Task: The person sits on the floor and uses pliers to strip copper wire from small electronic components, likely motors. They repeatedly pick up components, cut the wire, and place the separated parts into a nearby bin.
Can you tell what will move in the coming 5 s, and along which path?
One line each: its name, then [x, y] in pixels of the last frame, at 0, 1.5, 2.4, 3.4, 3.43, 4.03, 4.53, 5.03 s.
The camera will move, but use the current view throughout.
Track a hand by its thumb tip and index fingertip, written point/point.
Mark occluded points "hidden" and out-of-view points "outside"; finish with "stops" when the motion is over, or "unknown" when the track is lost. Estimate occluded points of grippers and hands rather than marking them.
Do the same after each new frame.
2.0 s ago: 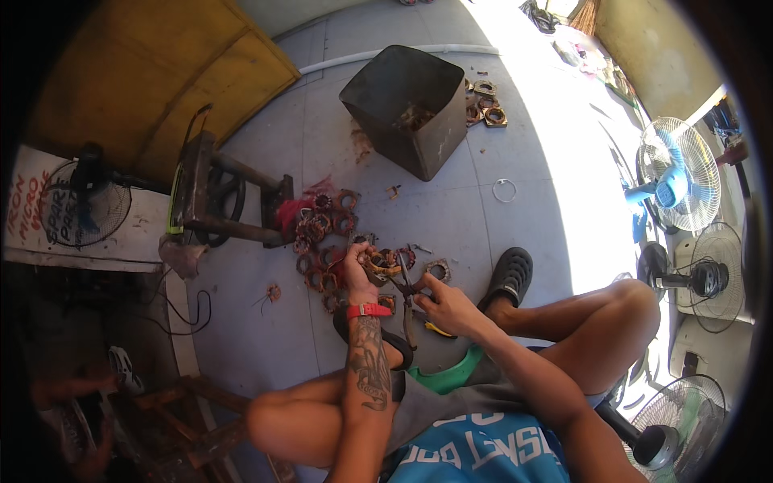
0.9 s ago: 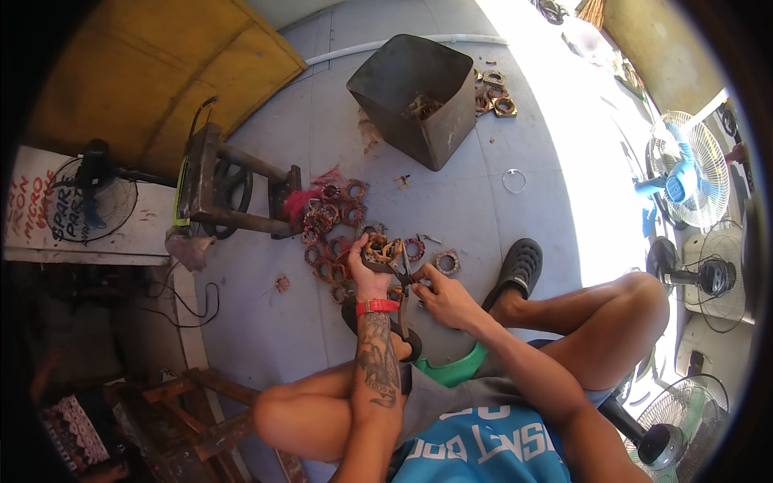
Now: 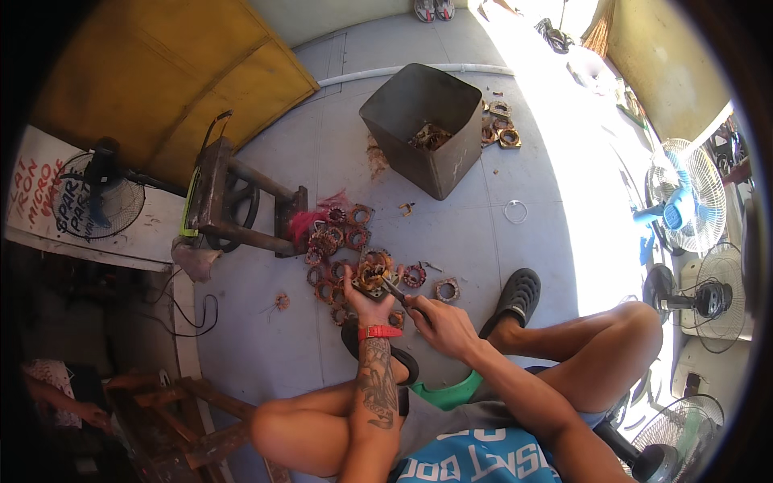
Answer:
dark-handled long-nose pliers: [401, 296] [413, 281] [414, 285] [406, 305] [407, 304] [401, 304] [426, 262] [409, 293]
square steel motor stator: [372, 277] [391, 276] [362, 254] [384, 281] [384, 281] [388, 283] [395, 282] [378, 280]
left hand: [347, 267]/[371, 257] [374, 264]/[377, 261] [331, 239]/[352, 234] [361, 270]/[380, 259] [361, 270]/[379, 259] [369, 268]/[384, 262] [390, 267]/[384, 270] [359, 268]/[369, 262]
right hand: [415, 313]/[414, 298] [417, 294]/[422, 287] [422, 314]/[424, 291] [410, 320]/[405, 321] [411, 322]/[409, 319] [406, 319]/[402, 318] [426, 293]/[434, 277] [424, 320]/[424, 304]

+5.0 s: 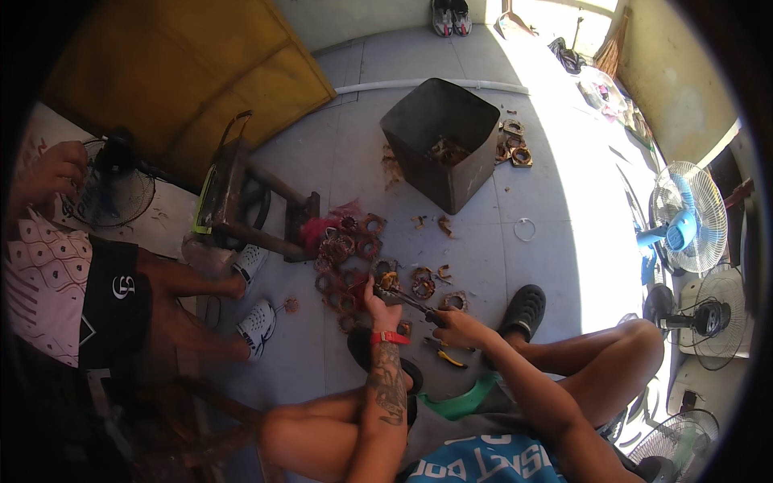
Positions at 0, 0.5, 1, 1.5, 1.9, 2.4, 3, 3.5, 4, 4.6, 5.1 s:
dark-handled long-nose pliers: [418, 304] [416, 305] [430, 282] [421, 278] [408, 289] [546, 233] [520, 203] [448, 294] [420, 313] [411, 307] [424, 278]
square steel motor stator: [388, 290] [398, 290] [382, 297] [390, 288] [404, 292] [541, 240] [554, 253] stops
square steel motor stator: [454, 302] [454, 302] [454, 302] [454, 302] [454, 302] [454, 302] [458, 302] [390, 280] [389, 282] [384, 274] [391, 236]
left hand: [369, 277]/[379, 271] [381, 277]/[397, 274] [354, 293]/[372, 278] [367, 282]/[385, 272] [385, 277]/[414, 273] [406, 308]/[403, 306] [464, 309]/[454, 286] [368, 272]/[380, 268] [378, 267]/[379, 266] [371, 257]/[377, 261] [207, 272]/[219, 277]
right hand: [432, 331]/[432, 316] [417, 327]/[424, 314] [431, 307]/[428, 299] [422, 298]/[428, 291] [408, 307]/[416, 300] [534, 247]/[541, 248] [514, 214]/[508, 224] [459, 309]/[461, 297] [433, 324]/[436, 315] [422, 315]/[422, 309] [433, 295]/[434, 280]

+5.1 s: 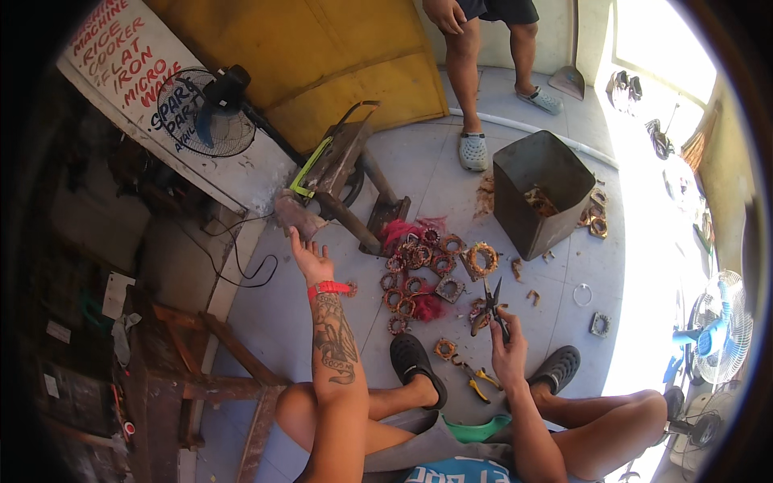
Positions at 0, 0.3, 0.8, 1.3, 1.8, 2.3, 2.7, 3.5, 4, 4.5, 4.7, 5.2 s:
dark-handled long-nose pliers: [493, 307] [497, 304] [496, 314] [481, 326] [496, 324] [483, 337] [499, 314] [488, 325] [495, 318] [485, 323] [484, 315] [488, 323]
square steel motor stator: [481, 260] [487, 258] [482, 265] [461, 289] [480, 307] [472, 310] [490, 304] [476, 283] [478, 282] [483, 289] [474, 273] [479, 279]
dirty gray-brown rag: [297, 216] [295, 220] [448, 296] [476, 289] [484, 309] [471, 303] [474, 295] [448, 272] [448, 275] [453, 277] [441, 275] [452, 261]
left hand: [292, 231]/[296, 240] [283, 232]/[285, 221] [443, 274]/[457, 263] [443, 274]/[456, 270] [459, 299]/[475, 294] [452, 292]/[468, 288] [475, 287]/[483, 283] [456, 269]/[466, 266] [460, 270]/[470, 265] [470, 275]/[470, 270] [444, 273]/[459, 265] [452, 267]/[466, 259]
right hand: [495, 323]/[500, 311] [499, 321]/[503, 309] [500, 332]/[504, 319] [489, 345]/[491, 333] [496, 336]/[500, 329] [491, 348]/[494, 342] [500, 326]/[504, 320] [496, 337]/[499, 330] [500, 331]/[505, 326] [493, 330]/[495, 328] [490, 334]/[494, 322] [498, 336]/[499, 329]

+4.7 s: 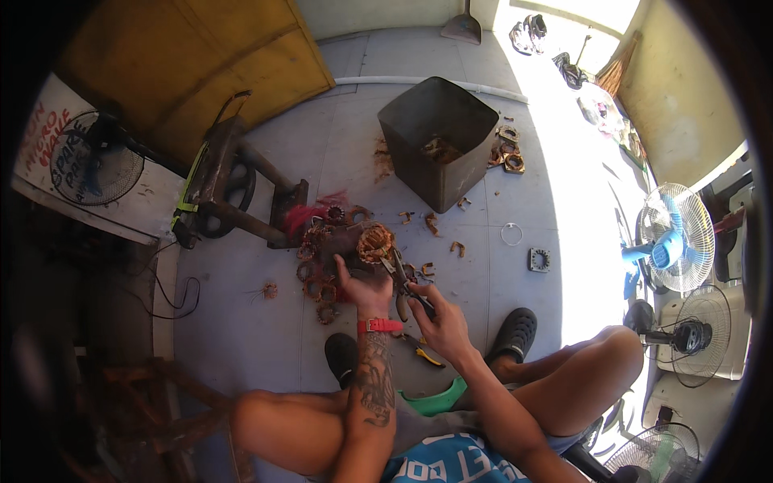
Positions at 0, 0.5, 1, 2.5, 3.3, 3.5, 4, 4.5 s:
dark-handled long-nose pliers: [402, 285] [408, 292] [404, 290] [438, 255] [474, 254] [431, 285] [414, 310] [425, 270]
square steel motor stator: [374, 244] [382, 249] [383, 256] [426, 280] [549, 245] stops
square steel motor stator: hidden hidden hidden hidden hidden [399, 304] [400, 303] [394, 264]
dirty gray-brown rag: [349, 252] [357, 235] [349, 251] [395, 267] [372, 309] [341, 310] [342, 319] [382, 287]
left hand: [349, 251]/[364, 237] [356, 242]/[371, 230] [362, 252]/[372, 241] [384, 263]/[402, 263] [360, 311]/[368, 311] [344, 310]/[352, 308] [359, 315]/[364, 315] [360, 276]/[375, 269]
right hand: [414, 303]/[416, 289] [423, 304]/[423, 295] [418, 298]/[422, 292] [437, 268]/[433, 275] [471, 268]/[468, 275] [436, 303]/[442, 300] [428, 314]/[431, 306] [451, 278]/[444, 271]

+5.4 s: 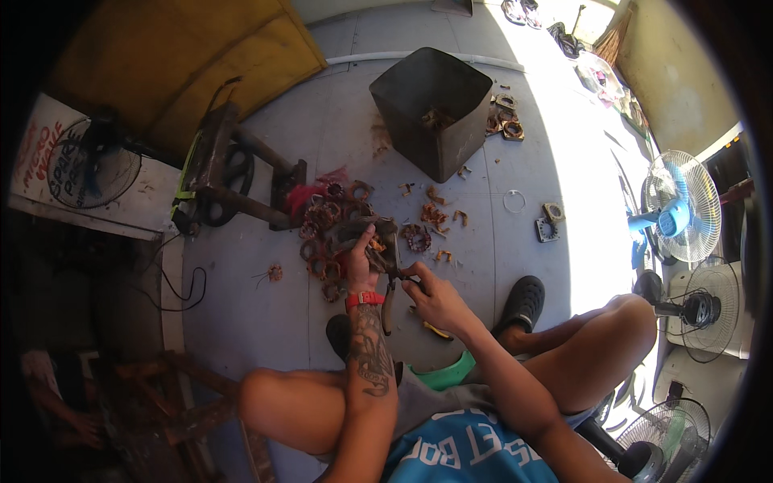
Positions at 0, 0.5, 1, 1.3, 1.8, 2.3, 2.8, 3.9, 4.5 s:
dark-handled long-nose pliers: [394, 272] [413, 252] [403, 276] [408, 256] [489, 239] [462, 215] [406, 226] [423, 221] [373, 197]
square steel motor stator: [377, 251] [390, 263] [388, 271] [410, 277] [482, 262] [549, 248] stops
dirty gray-brown rag: [366, 237] [380, 254] [378, 261] [398, 263] [410, 254] [369, 301] [402, 260] [379, 243] [379, 273]
left hand: [368, 228]/[370, 221] [366, 253]/[376, 246] [372, 251]/[385, 248] [393, 248]/[411, 251] [402, 255]/[409, 260] [355, 297]/[360, 294] [404, 269]/[396, 255] [384, 252]/[375, 244] [374, 283]/[379, 276]
right hand: [408, 284]/[410, 277] [417, 268]/[422, 260] [407, 280]/[417, 279] [414, 272]/[414, 281] [487, 247]/[482, 253] [465, 227]/[471, 225] [410, 241]/[410, 232] [429, 239]/[434, 231] [382, 216]/[378, 204]

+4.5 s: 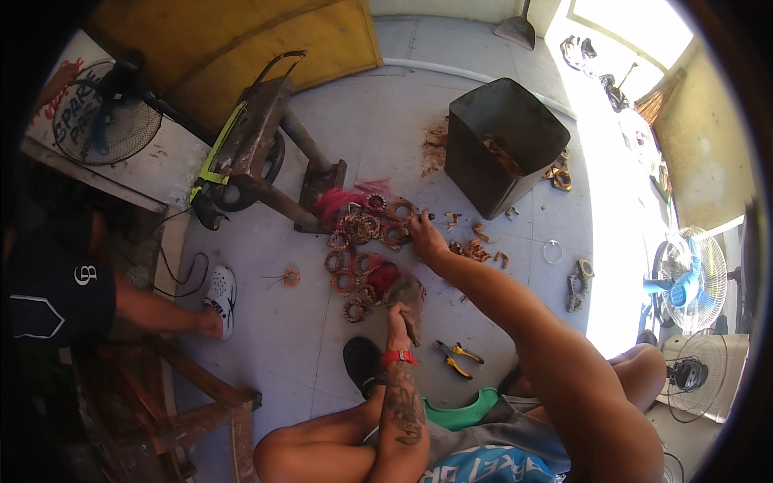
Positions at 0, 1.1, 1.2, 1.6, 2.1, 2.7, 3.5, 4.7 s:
dark-handled long-nose pliers: [417, 220] [468, 315] [462, 316] [442, 327] [444, 318] [446, 326] [442, 331] [440, 321]
motor stator with red windings: [395, 235] [440, 279] [435, 277] [429, 296] [401, 273] [411, 279] [429, 306] [419, 300]
dirty gray-brown rag: [407, 299] [460, 271] [456, 271] [429, 289] [402, 259] [430, 285] [422, 291] [417, 291]
left hand: [401, 309]/[405, 302] [417, 255]/[438, 250] [414, 256]/[430, 251] [426, 274]/[426, 269] [361, 268]/[384, 246] [393, 258]/[407, 251] [439, 280]/[433, 274] [410, 271]/[414, 269]
right hand: [422, 242]/[420, 228] [478, 335]/[480, 325] [474, 332]/[476, 323] [451, 329]/[450, 331] [452, 343]/[459, 324] [459, 339]/[459, 332] [450, 335]/[447, 340] [443, 329]/[447, 327]

